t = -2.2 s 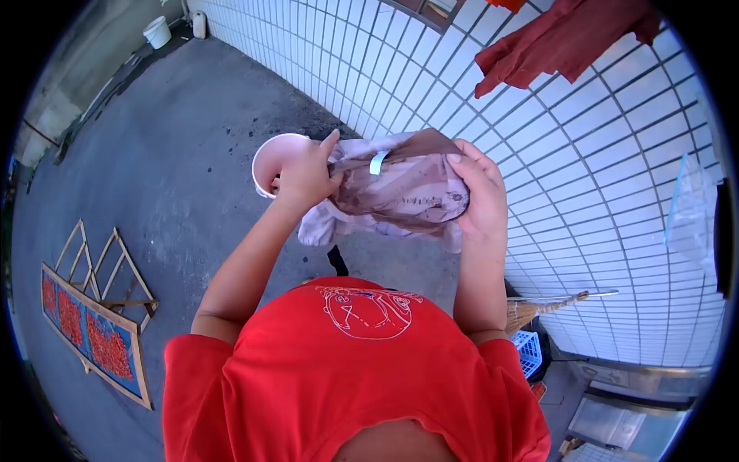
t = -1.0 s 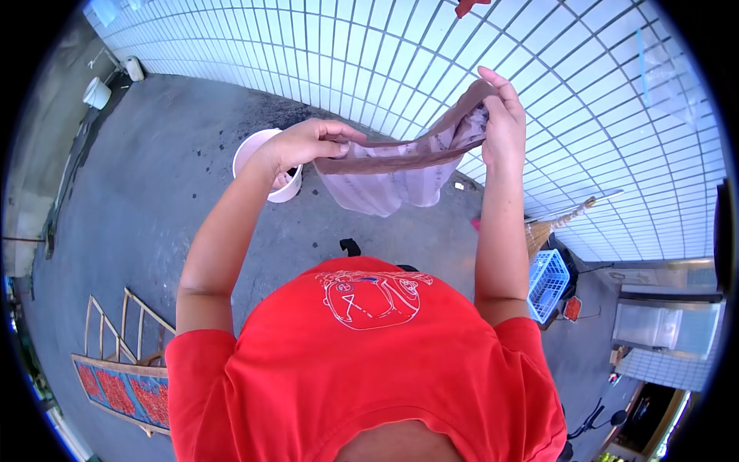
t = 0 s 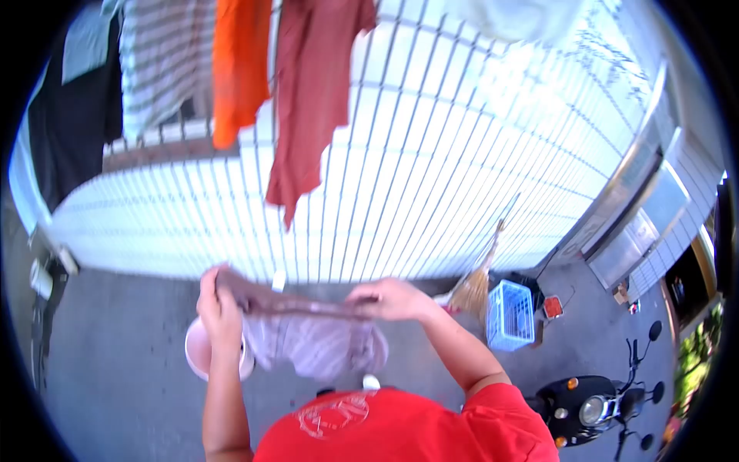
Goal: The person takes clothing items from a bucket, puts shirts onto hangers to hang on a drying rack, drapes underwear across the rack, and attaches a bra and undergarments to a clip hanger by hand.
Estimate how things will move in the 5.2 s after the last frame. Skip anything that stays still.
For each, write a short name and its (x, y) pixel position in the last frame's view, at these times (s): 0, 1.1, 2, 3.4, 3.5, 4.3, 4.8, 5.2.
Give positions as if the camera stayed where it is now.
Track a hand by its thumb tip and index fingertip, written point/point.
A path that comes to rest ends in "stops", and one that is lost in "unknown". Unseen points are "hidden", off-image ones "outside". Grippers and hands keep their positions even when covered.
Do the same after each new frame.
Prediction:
lilac striped shirt with brown collar: (306, 333) (381, 292) (368, 273) (424, 174) (441, 173) (420, 170) (432, 189) (431, 189)
metal clothes hanger: hidden outside outside (457, 166) (465, 167) (467, 134) (447, 118) (437, 113)
left hand: (221, 284)/(224, 267) (321, 252)/(331, 230) (367, 172)/(374, 154) (443, 103)/(436, 97) (456, 106)/(453, 86) (432, 64)/(395, 44) (390, 71)/(351, 58) (385, 90)/(341, 79)

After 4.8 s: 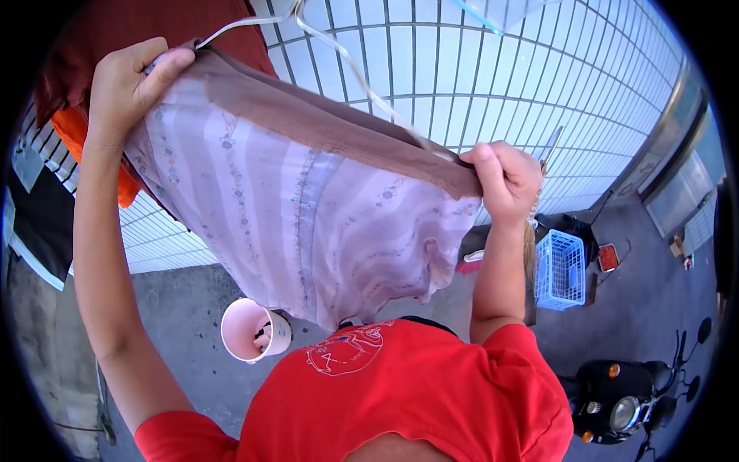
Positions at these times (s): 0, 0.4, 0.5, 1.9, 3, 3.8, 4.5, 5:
lilac striped shirt with brown collar: (312, 202) (308, 197) (308, 192) (405, 168) (425, 99) outside outside (452, 11)
metal clothes hanger: (312, 64) (287, 66) (289, 63) outside hidden hidden hidden hidden
left hand: (186, 57)/(158, 68) (195, 83)/(158, 100) (198, 83)/(160, 102) (161, 85)/(144, 62) outside unknown
right hand: (481, 147)/(475, 148) (390, 92)/(390, 84) (386, 77)/(378, 56) outside outside unknown

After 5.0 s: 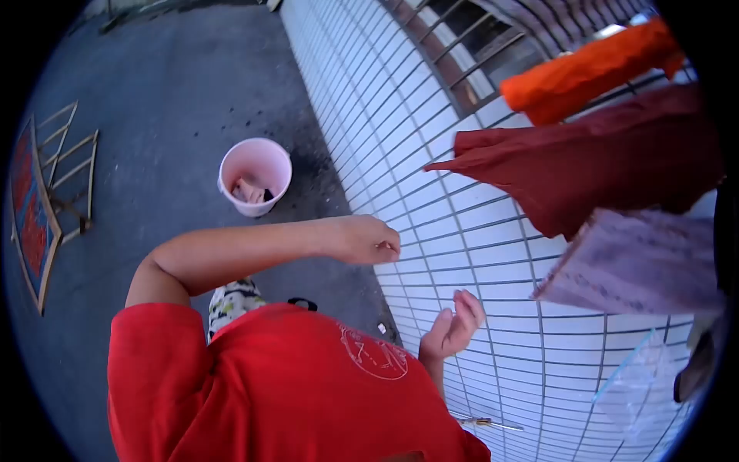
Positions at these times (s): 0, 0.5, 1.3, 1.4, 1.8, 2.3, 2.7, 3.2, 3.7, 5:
pink plastic bucket: (255, 177) (255, 177) (255, 173) (255, 174) (245, 203) stops
pale pink bra: (249, 191) (249, 191) (249, 191) (249, 191) (245, 225) (245, 225) (256, 194) (268, 165) (311, 236) (442, 402)
left hand: (395, 264)/(393, 253) (226, 208)/(228, 213) (237, 196)/(231, 201) (235, 199)/(231, 201) (219, 232)/(216, 233) (218, 237)/(220, 243) (224, 173)/(233, 189) (243, 118)/(257, 132) (296, 175)/(310, 170) (398, 329)/(390, 323)
right hand: (444, 310)/(451, 300) (243, 193)/(242, 187) (254, 198)/(257, 198) (253, 204)/(257, 205) (244, 222)/(249, 223) (245, 218)/(246, 220) (249, 195)/(250, 191) (260, 180)/(273, 168) (367, 251)/(370, 240) (531, 458)/(517, 456)

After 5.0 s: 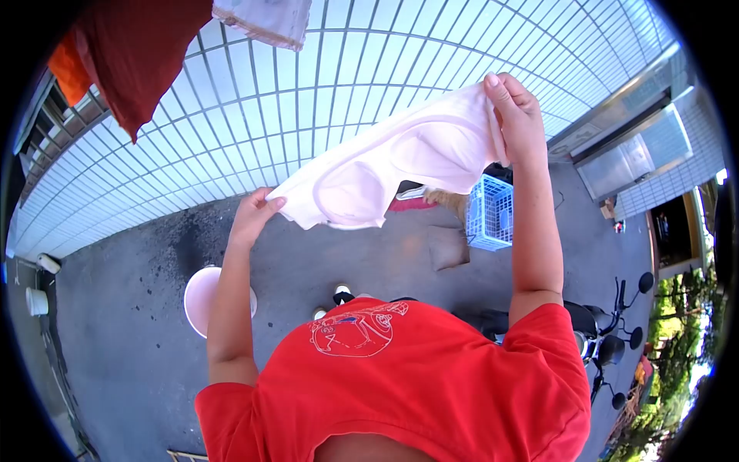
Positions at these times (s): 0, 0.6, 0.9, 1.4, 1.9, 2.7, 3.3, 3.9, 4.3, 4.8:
pale pink bra: (393, 162) (452, 134) (503, 123) (533, 123) (537, 130) (512, 120) (510, 122) (501, 124) (487, 121) (469, 119)
left hand: (282, 197)/(278, 202) (331, 106)/(328, 119) (420, 87)/(412, 100) (475, 84)/(465, 99) (478, 76)/(468, 89) (500, 92)/(480, 77) (515, 87)/(501, 104) (527, 109)/(508, 106) (509, 94)/(494, 95) (478, 64)/(470, 66)
right hand: (489, 77)/(478, 95) (566, 101)/(559, 107) (584, 97)/(577, 98) (594, 106)/(589, 106) (598, 114)/(595, 119) (567, 89)/(557, 87) (563, 84)/(554, 82) (551, 85)/(543, 83) (544, 84)/(537, 83) (550, 92)/(542, 95)

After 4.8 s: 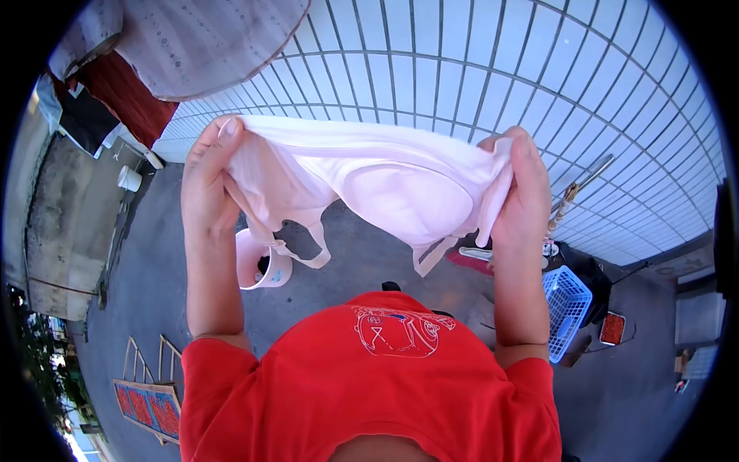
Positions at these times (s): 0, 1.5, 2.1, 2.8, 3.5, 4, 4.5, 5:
pale pink bra: (369, 179) (365, 189) (330, 226) (314, 253) (227, 215) (198, 224) (200, 218) (218, 221)
left hand: (229, 121)/(245, 120) (193, 93)/(210, 88) (141, 144)/(161, 135) (271, 285)/(300, 252) (204, 204)/(217, 195) (186, 204)/(194, 199) (170, 199)/(190, 191) (191, 200)/(205, 192)
right hand: (521, 144)/(499, 149) (529, 148)/(477, 145) (513, 162)/(469, 159) (388, 133)/(365, 158) (269, 104)/(270, 119) (219, 132)/(223, 146) (235, 121)/(235, 133) (258, 115)/(259, 129)

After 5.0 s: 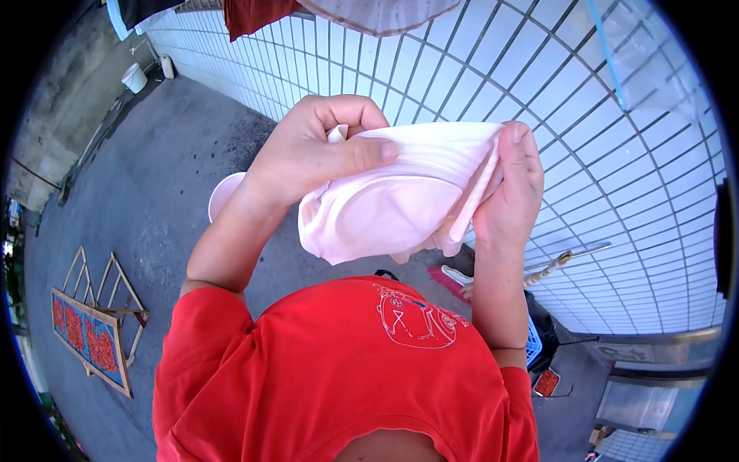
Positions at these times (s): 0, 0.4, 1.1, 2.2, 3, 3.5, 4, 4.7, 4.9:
pale pink bra: (395, 194) (416, 210) (533, 179) hidden hidden hidden hidden hidden hidden
left hand: (373, 150)/(388, 149) (374, 133)/(411, 164) (537, 133)/(529, 91) unknown
right hand: (518, 129)/(500, 135) (543, 151)/(527, 157) (585, 138)/(579, 145) unknown

